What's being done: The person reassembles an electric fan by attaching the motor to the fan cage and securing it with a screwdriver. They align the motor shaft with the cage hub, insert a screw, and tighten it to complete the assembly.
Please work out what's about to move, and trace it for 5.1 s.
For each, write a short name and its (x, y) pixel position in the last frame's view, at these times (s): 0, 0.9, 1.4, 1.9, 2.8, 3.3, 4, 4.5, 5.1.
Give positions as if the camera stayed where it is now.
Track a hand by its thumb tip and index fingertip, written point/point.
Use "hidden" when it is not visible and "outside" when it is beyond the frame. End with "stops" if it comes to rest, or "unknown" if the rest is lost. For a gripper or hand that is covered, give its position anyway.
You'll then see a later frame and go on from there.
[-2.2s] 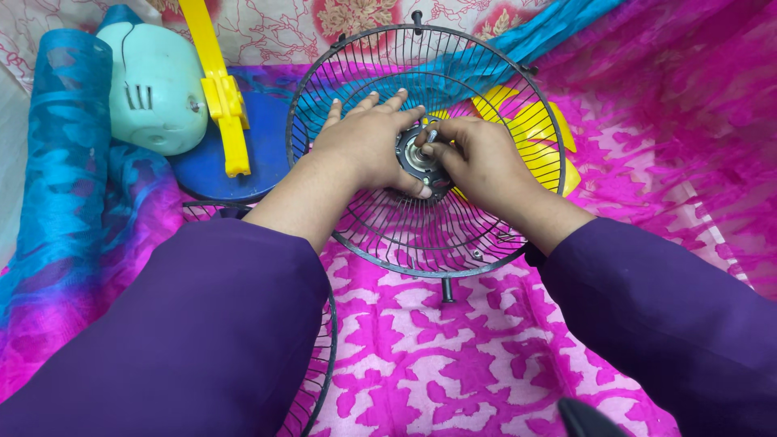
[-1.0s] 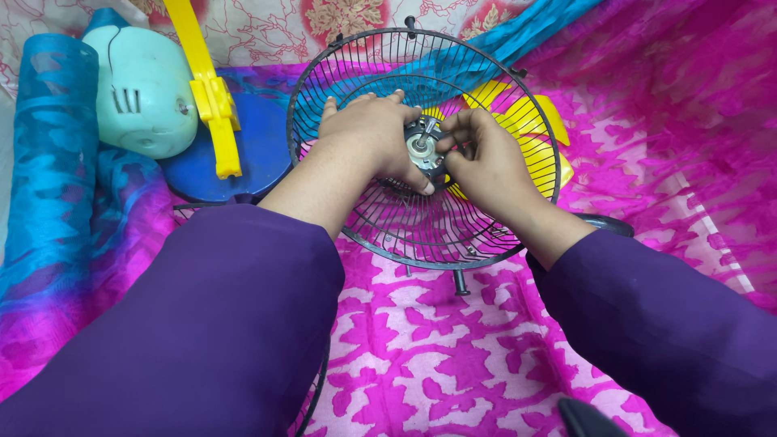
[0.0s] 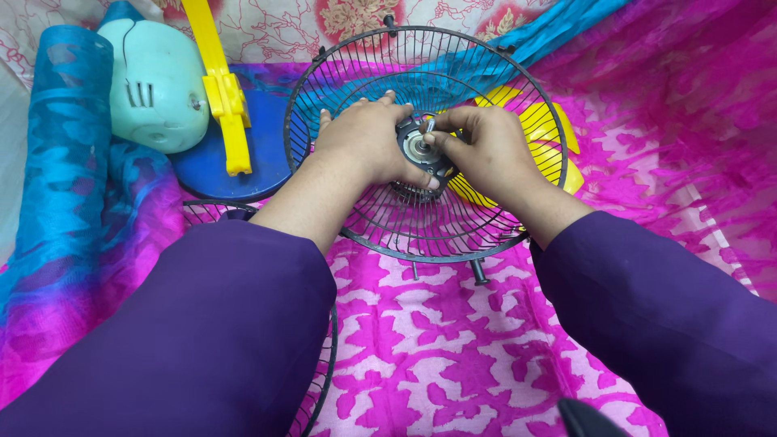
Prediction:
small metal screw: hidden hidden hidden hidden hidden hidden (440, 158) (444, 156) (452, 148)
left hand: (428, 198)/(407, 107) (428, 196)/(409, 110) (422, 198)/(414, 109) (423, 196)/(409, 109) (424, 191)/(409, 99) (430, 191)/(421, 119) (431, 132)/(438, 103) (434, 131)/(436, 103) (427, 131)/(430, 109)
right hand: (433, 139)/(435, 126) (434, 139)/(431, 127) (435, 142)/(431, 127) (437, 142)/(431, 131) (476, 136)/(470, 111) (448, 147)/(441, 138) (447, 159)/(442, 145) (454, 161)/(449, 146) (463, 151)/(459, 137)

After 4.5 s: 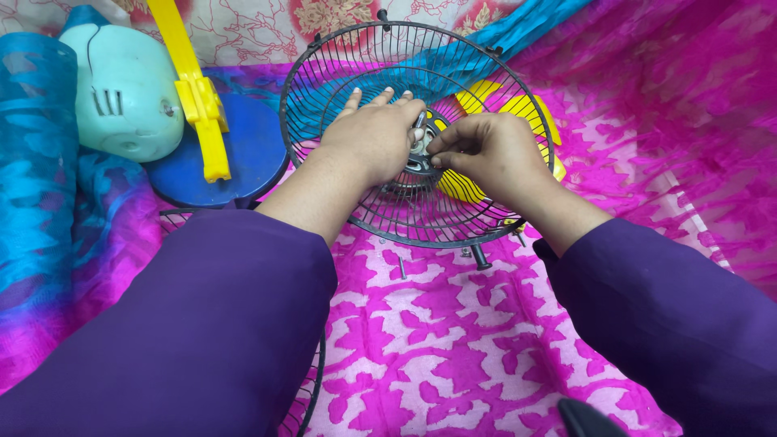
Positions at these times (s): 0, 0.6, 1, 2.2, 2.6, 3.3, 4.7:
black wire fan cage: (416, 134) (418, 134) (416, 134) (403, 137) (393, 138) (394, 130) (392, 128)
metal fan motor: (418, 153) (417, 153) (415, 154) (403, 155) (391, 156) stops
small metal screw: (429, 158) (436, 149) (434, 150) (417, 156) (403, 158) (413, 135) hidden
left hand: (418, 133)/(420, 106) (412, 134)/(414, 113) (411, 133)/(414, 108) (397, 132)/(399, 113) (387, 135)/(386, 112) (386, 129)/(388, 108) (388, 130)/(389, 104)
right hand: (438, 162)/(433, 148) (447, 153)/(442, 139) (443, 151)/(438, 142) (427, 157)/(423, 148) (408, 163)/(402, 153) (420, 140)/(414, 132) (408, 150)/(409, 146)

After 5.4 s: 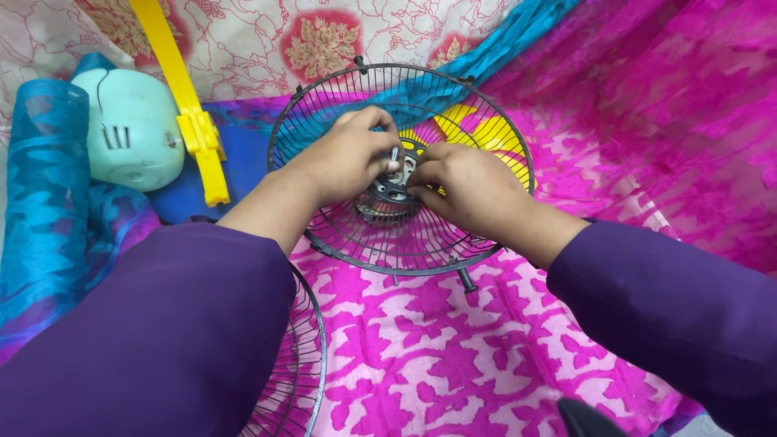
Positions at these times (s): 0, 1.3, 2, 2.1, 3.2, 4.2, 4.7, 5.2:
left hand: (390, 170)/(396, 151) (383, 166)/(386, 150) (385, 166)/(383, 153) (390, 171)/(373, 148) stops
right hand: (417, 197)/(418, 189) (493, 145)/(496, 93) (485, 127)/(483, 87) (486, 126)/(483, 89) (467, 112)/(457, 72) (472, 114)/(461, 76) (447, 125)/(441, 97) (417, 245)/(387, 174)

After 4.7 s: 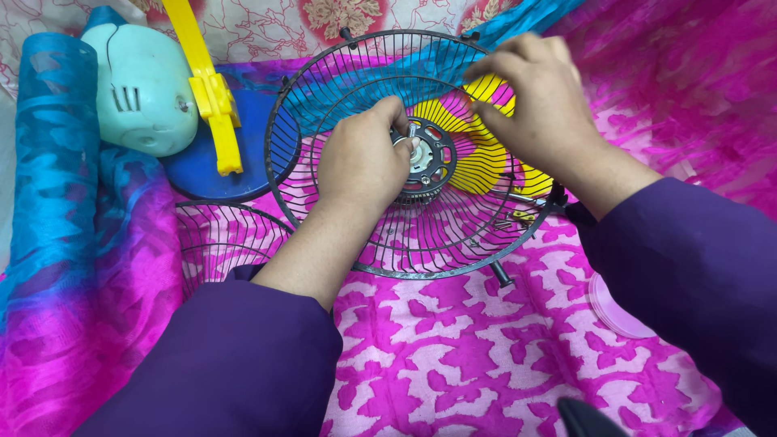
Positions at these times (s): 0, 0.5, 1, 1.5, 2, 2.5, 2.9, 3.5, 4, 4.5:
right hand: (479, 106)/(476, 74) (441, 235)/(413, 159) (433, 190)/(430, 170) (428, 178)/(431, 160) (432, 174)/(430, 161) (433, 176)/(432, 166) (430, 174)/(429, 162) (430, 189)/(428, 181) (430, 198)/(435, 189) (430, 187)/(430, 174)

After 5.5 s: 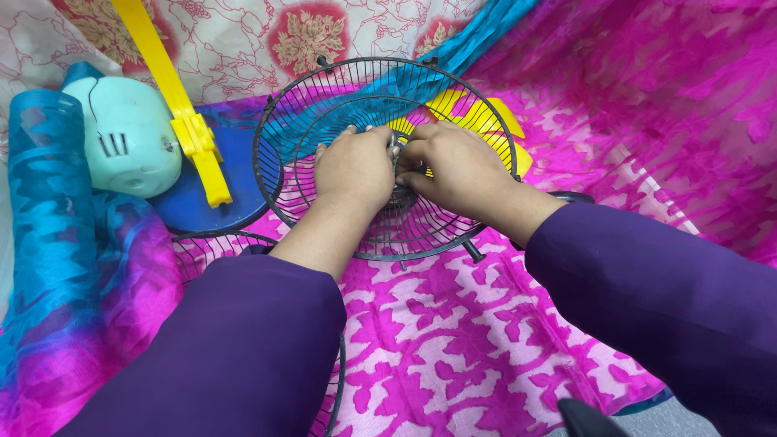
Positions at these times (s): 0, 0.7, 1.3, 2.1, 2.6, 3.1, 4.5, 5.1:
black wire fan cage: (385, 159) (384, 157) (380, 155) (381, 155) (389, 158) (400, 154) (389, 156) (393, 164)
metal fan motor: (397, 172) (400, 169) (398, 166) (403, 167) (410, 167) (417, 162) (411, 167) (411, 170)
black-handled screwdriver: (563, 197) (563, 197) (576, 170) (617, 66) (583, 101) (567, 98) (582, 121) (566, 191)
left hand: (390, 152)/(384, 144) (391, 149)/(382, 144) (391, 151)/(378, 139) (398, 175)/(380, 136) (401, 182)/(391, 131) (437, 198)/(399, 131) (408, 161)/(392, 136) (408, 164)/(399, 146)
right hand: (405, 184)/(410, 170) (539, 132)/(534, 122) (574, 163)/(565, 139) outside (522, 36)/outside (501, 31)/outside (530, 32)/(522, 27) (494, 158)/(488, 129)

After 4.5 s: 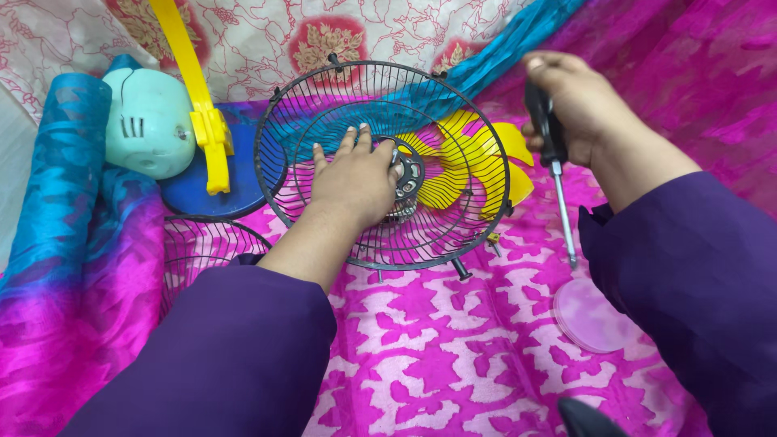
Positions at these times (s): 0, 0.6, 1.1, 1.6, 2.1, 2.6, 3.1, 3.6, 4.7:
black-handled screwdriver: (552, 146) (540, 219) (541, 221) (530, 212) (531, 206) (531, 210) (544, 193) (481, 88) (461, 90)
left hand: (399, 172)/(389, 147) (398, 174)/(393, 157) (393, 176)/(391, 156) (390, 178)/(386, 162) (386, 179)/(387, 162) (391, 177)/(389, 163) (386, 167)/(382, 158) (386, 162)/(382, 155) (379, 160)/(379, 153)
right hand: (529, 61)/(526, 57) (488, 181)/(488, 153) (487, 179)/(496, 150) (485, 168)/(483, 144) (484, 162)/(479, 141) (485, 164)/(481, 145) (509, 129)/(515, 124) (519, 28)/outside (485, 31)/outside

